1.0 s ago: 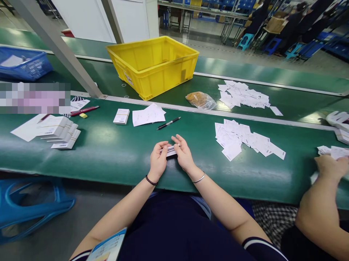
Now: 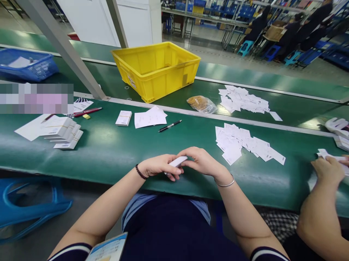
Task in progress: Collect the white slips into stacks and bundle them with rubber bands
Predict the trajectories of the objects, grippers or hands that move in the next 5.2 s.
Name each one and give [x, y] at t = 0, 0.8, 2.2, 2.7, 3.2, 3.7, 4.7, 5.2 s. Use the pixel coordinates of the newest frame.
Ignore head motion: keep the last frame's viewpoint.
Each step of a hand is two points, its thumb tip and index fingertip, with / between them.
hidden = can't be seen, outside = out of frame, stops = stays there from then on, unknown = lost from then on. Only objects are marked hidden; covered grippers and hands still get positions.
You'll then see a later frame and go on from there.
squared stack of white slips: [177, 162] [182, 158] [184, 149] [181, 143] [175, 140] [172, 139] [182, 149] [175, 139]
tan rubber band: hidden hidden hidden hidden hidden [191, 131] [186, 137] [182, 150]
left hand: [180, 172]/[183, 165] [187, 156]/[191, 154] [185, 160]/[189, 144] [185, 154]/[184, 142] [179, 149]/[179, 136] [173, 146]/[180, 136] [181, 163]/[185, 147] [180, 146]/[178, 141]
right hand: [181, 162]/[176, 157] [174, 176]/[183, 144] [179, 156]/[178, 146] [204, 119]/[200, 119] [200, 107]/[203, 109] [190, 130]/[191, 133] [196, 137]/[187, 126] [185, 152]/[178, 152]

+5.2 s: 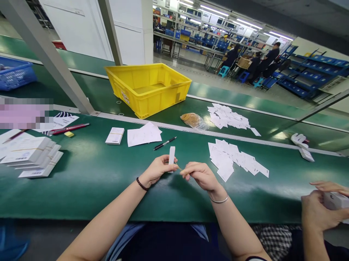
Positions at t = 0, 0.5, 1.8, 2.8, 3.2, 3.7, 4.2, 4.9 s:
squared stack of white slips: [172, 157] [175, 157] [179, 162] [115, 132] stops
tan rubber band: [179, 168] [187, 157] hidden [114, 130] stops
fanned bunch of white slips: hidden hidden hidden [218, 167] [209, 157] [196, 154] stops
left hand: [179, 166]/[176, 160] [172, 163]/[171, 152] [179, 174]/[179, 165] [158, 135]/[150, 122] [209, 156]/[206, 152] [205, 152]/[205, 152] [204, 151]/[203, 151] [206, 156]/[204, 154]
right hand: [186, 174]/[179, 176] [183, 165]/[182, 148] [177, 159]/[181, 156] [212, 164]/[220, 151] [207, 165]/[212, 149] [220, 175]/[231, 161] [230, 165]/[230, 165] [212, 153]/[217, 147]

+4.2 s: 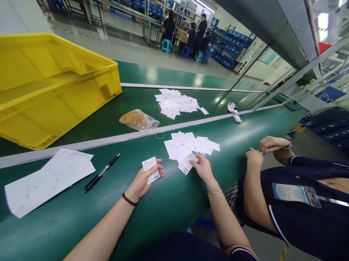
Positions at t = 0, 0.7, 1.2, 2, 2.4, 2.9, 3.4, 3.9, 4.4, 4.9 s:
fanned bunch of white slips: [151, 170] [155, 168] [153, 167] [153, 165] [156, 170] [152, 168] [151, 164] [147, 164] stops
left hand: [159, 165]/[160, 161] [163, 168]/[162, 164] [160, 166]/[161, 161] [162, 170]/[162, 163] [163, 169]/[165, 166] [160, 165]/[161, 161] [159, 166]/[160, 160] [156, 162]/[156, 158] stops
right hand: [190, 160]/[191, 158] [172, 154]/[175, 144] [166, 154]/[171, 152] [173, 168]/[173, 167] [171, 162]/[173, 161] [187, 163]/[188, 160] [174, 145]/[181, 137] [185, 143]/[183, 144] [180, 152]/[178, 151] [175, 155]/[177, 156]

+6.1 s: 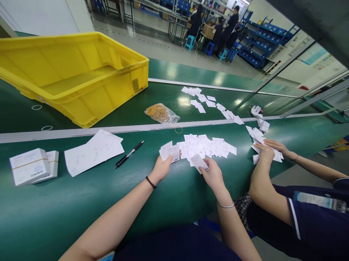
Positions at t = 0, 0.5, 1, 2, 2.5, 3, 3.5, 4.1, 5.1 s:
left hand: [175, 153]/[178, 150] [175, 152]/[176, 148] [172, 150]/[173, 148] [171, 150]/[171, 147] [172, 151]/[173, 149] [170, 149]/[172, 147] [176, 158]/[175, 150] [173, 151]/[172, 148] [171, 149]/[172, 147]
right hand: [200, 165]/[203, 162] [180, 156]/[182, 155] [197, 151]/[194, 150] [187, 143]/[189, 143] [175, 161]/[173, 159] [191, 153]/[193, 154] [176, 157]/[172, 160] [191, 147]/[191, 150] [187, 145]/[183, 134]

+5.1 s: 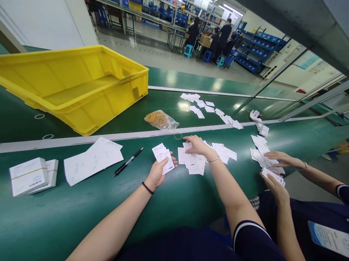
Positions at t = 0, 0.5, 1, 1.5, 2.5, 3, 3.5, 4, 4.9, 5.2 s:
left hand: [170, 156]/[172, 154] [171, 156]/[171, 153] [170, 156]/[169, 152] [170, 156]/[171, 153] [176, 161]/[176, 156] [171, 156]/[172, 153] [172, 156]/[173, 151] [170, 154]/[171, 151] [171, 154]/[169, 149] [175, 158]/[174, 152]
right hand: [186, 151]/[183, 139] [185, 154]/[182, 142] [186, 136]/[187, 135] [193, 162]/[189, 152] [180, 150]/[180, 149] [188, 159]/[190, 160] [178, 154]/[181, 151] [183, 154]/[184, 156] [192, 182]/[194, 169] [193, 169]/[191, 166]

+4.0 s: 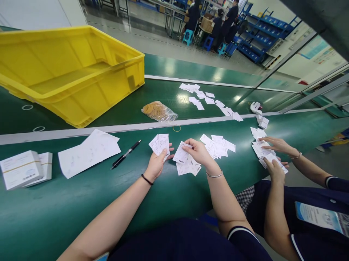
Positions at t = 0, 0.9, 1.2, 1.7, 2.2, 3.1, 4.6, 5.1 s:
left hand: [168, 147]/[169, 144] [169, 147]/[167, 141] [173, 151]/[172, 145] [171, 150]/[167, 140] [170, 149]/[167, 141] [165, 146]/[161, 140] stops
right hand: [181, 146]/[182, 148] [190, 174]/[192, 161] [191, 161]/[189, 158] [176, 151]/[179, 154] [192, 156]/[192, 154] [180, 149]/[182, 146] [180, 154]/[178, 146] [182, 147]/[186, 144]

